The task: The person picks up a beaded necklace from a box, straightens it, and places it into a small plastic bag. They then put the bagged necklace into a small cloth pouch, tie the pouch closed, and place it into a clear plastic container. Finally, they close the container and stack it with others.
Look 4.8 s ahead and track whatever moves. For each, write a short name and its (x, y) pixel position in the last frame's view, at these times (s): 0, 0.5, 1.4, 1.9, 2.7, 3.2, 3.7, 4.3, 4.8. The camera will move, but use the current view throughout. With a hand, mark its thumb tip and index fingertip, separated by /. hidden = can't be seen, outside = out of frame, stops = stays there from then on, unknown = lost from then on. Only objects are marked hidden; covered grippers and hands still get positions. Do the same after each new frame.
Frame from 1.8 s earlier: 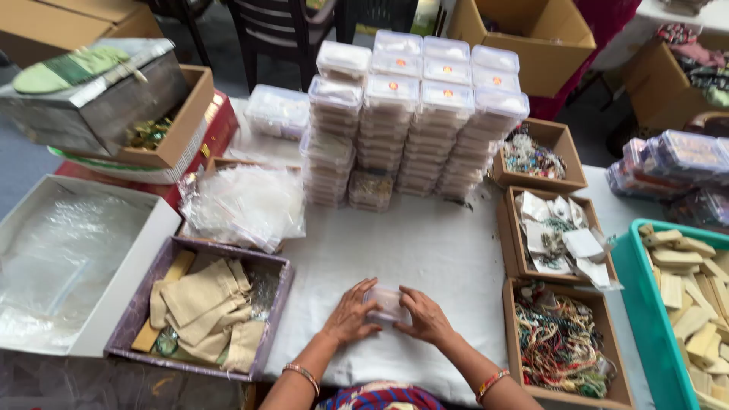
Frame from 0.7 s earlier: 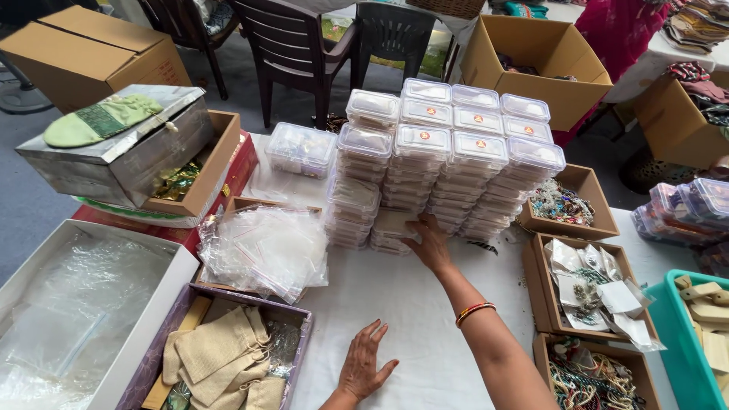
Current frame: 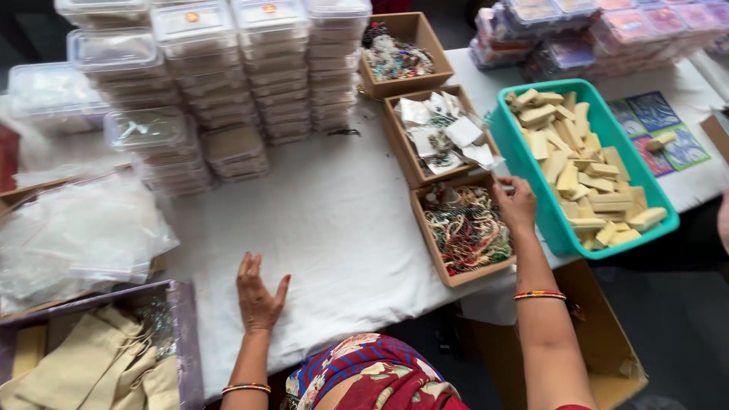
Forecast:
cream beaded necklace: hidden (473, 216) (502, 205) (367, 243) (465, 210) hidden hidden hidden hidden
dark red beaded necklace: hidden hidden hidden hidden hidden hidden (469, 229) (350, 241) (318, 226)
left hand: (290, 277)/(259, 254) (283, 276)/(254, 255) (277, 278)/(258, 261) (274, 278)/(256, 262) (265, 276)/(253, 261) (267, 276)/(256, 262) (268, 275)/(261, 265) (258, 266)/(245, 256) (302, 264)/(289, 243)
right hand: (495, 185)/(499, 180) (479, 218)/(477, 212) (521, 188)/(525, 184) (425, 204)/(425, 192) (485, 211)/(485, 194) (460, 220)/(460, 216) (469, 224)/(471, 215) (362, 221)/(354, 215) (328, 240)/(324, 224)

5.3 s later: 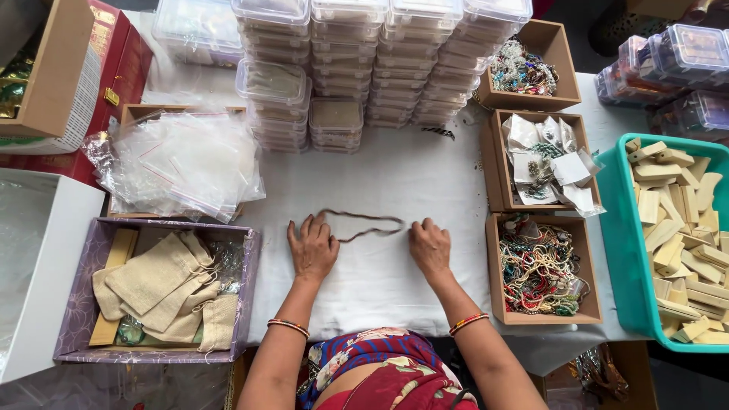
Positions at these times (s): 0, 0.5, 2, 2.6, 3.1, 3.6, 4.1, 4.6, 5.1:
dark red beaded necklace: (360, 224) (358, 224) (386, 235) (375, 235) (365, 231) (372, 231) (370, 236) stops
left hand: (332, 236)/(326, 229) (320, 240)/(318, 226) (327, 243)/(335, 221) (335, 241)/(330, 236) (353, 224)/(336, 200) (368, 222)/(344, 197) (337, 231)/(311, 202) (354, 218)/(334, 191) (367, 237)/(340, 211)
right hand: (412, 231)/(415, 231) (383, 238)/(387, 219) (399, 259)/(409, 228) (407, 256)/(412, 231) (378, 251)/(387, 219) (380, 247)/(399, 219) (411, 224)/(425, 203) (381, 221)/(399, 199) (372, 229)/(383, 201)

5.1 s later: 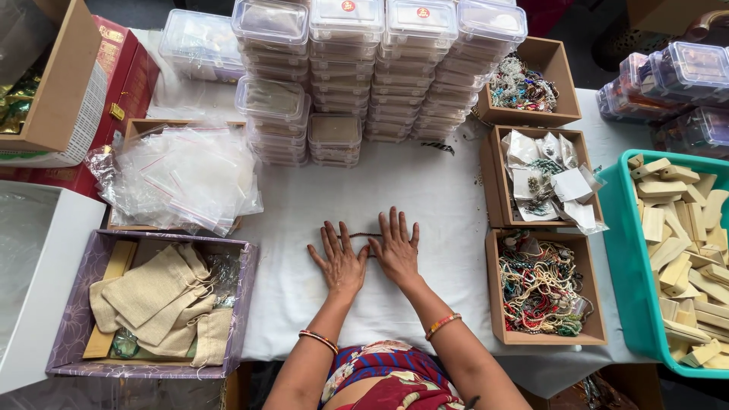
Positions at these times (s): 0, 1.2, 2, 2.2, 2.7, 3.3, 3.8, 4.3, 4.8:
dark red beaded necklace: (366, 243) (396, 242) (385, 250) (375, 257) (369, 238) (388, 244) (384, 249) (377, 237) (373, 234)
left hand: (368, 248)/(341, 222) (371, 255)/(359, 225) (360, 242)/(361, 239) (353, 238)/(355, 241) (358, 215)/(368, 228) (385, 229)/(391, 235) (380, 230)/(379, 240) (373, 242)/(374, 225) (365, 216)/(370, 221)
right hand: (373, 239)/(384, 212) (376, 252)/(390, 223) (370, 252)/(364, 228) (379, 234)/(376, 229) (384, 222)/(386, 218) (394, 226)/(396, 225) (390, 239)/(386, 230) (384, 243)/(383, 233) (381, 241)/(385, 231)

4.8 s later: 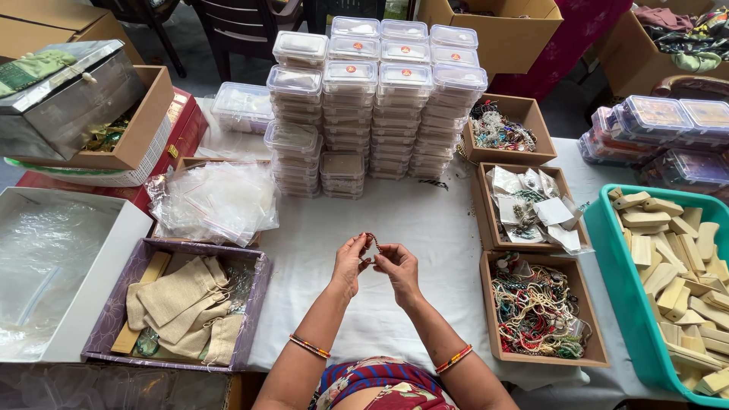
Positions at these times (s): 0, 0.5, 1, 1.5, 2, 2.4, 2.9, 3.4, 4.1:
dark red beaded necklace: (369, 249) (366, 248) (370, 257) (375, 255) (369, 269) (379, 266) (365, 249) (375, 261) (367, 261)
left hand: (362, 234)/(367, 239) (362, 245)/(365, 249) (355, 242)/(364, 247) (362, 237)/(367, 242) (364, 236)/(367, 233) (379, 250)/(372, 269) (370, 240)/(375, 245) (374, 246)/(378, 248) (366, 240)/(372, 243)
right hand: (376, 255)/(380, 247) (369, 260)/(367, 256) (380, 261)/(380, 250) (394, 256)/(385, 251) (367, 267)/(367, 255) (379, 255)/(385, 252) (372, 265)/(377, 258) (385, 250)/(384, 250) (374, 269)/(378, 266)

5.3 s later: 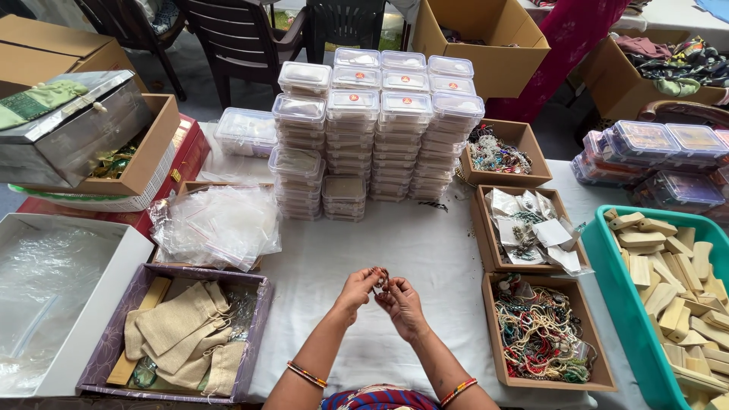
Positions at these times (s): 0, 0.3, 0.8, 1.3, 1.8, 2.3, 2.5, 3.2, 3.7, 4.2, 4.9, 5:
dark red beaded necklace: (380, 281) (374, 278) (376, 286) (380, 280) (374, 295) (386, 293) (392, 294) (389, 294) (377, 290) (414, 293) (405, 288) (403, 286)
small clear plastic zip bag: hidden hidden hidden hidden hidden hidden hidden (230, 231) (372, 267) (409, 281) (403, 290) (401, 288)
left hand: (380, 269)/(385, 276) (367, 263)/(371, 273) (375, 269)/(381, 286) (383, 281)/(381, 273) (373, 287)/(373, 282) (293, 262)/(292, 260) (229, 256)/(238, 243) (242, 233)/(225, 233) (363, 267)/(362, 257) (394, 285)/(405, 278) (400, 291)/(408, 279) (399, 291)/(406, 277)
right hand: (390, 282)/(388, 281) (375, 289)/(377, 283) (373, 287)/(377, 278) (387, 281)/(385, 275) (378, 288)/(372, 278) (386, 287)/(384, 282) (395, 287)/(394, 281) (393, 289)/(390, 283) (375, 295)/(372, 272) (415, 299)/(413, 290) (407, 290)/(404, 288) (407, 286)/(401, 281)

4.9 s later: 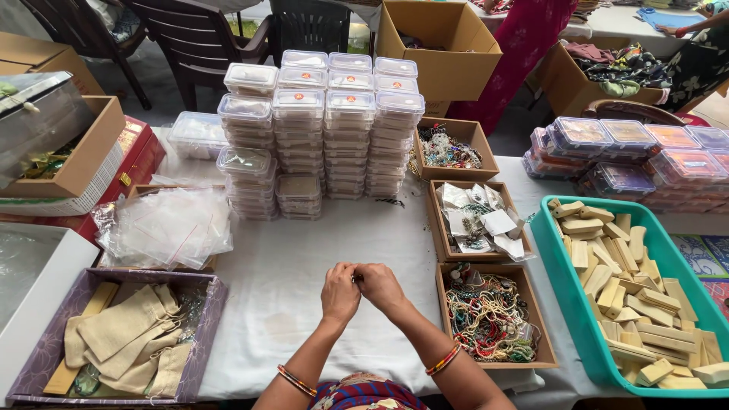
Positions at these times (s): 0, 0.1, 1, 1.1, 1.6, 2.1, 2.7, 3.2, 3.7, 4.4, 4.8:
dark red beaded necklace: (357, 277) (354, 275) (330, 268) (327, 295) (302, 279) (298, 267) (312, 257) (302, 257) (306, 267) (348, 271) (347, 271)
small clear plastic zip bag: (355, 279) (353, 277) (330, 275) (327, 288) (300, 264) (313, 259) (325, 248) (304, 251) (306, 267) (348, 271) (347, 271)
left hand: (353, 280)/(360, 268) (351, 280)/(359, 266) (330, 266)/(334, 255) (323, 263)/(321, 246) (288, 266)/(292, 262) (291, 255)/(299, 252) (301, 254)/(310, 253) (314, 261)/(310, 255) (304, 262)/(293, 251) (167, 291)/(143, 296) (173, 293)/(144, 297)
right hand: (358, 279)/(356, 277) (358, 274)/(353, 270) (334, 291)/(335, 278) (326, 281)/(331, 273) (300, 263)/(310, 259) (325, 250)/(333, 250) (338, 236)/(340, 230) (312, 257)/(314, 251) (317, 262)/(313, 258) (349, 269)/(351, 268) (349, 269)/(351, 268)

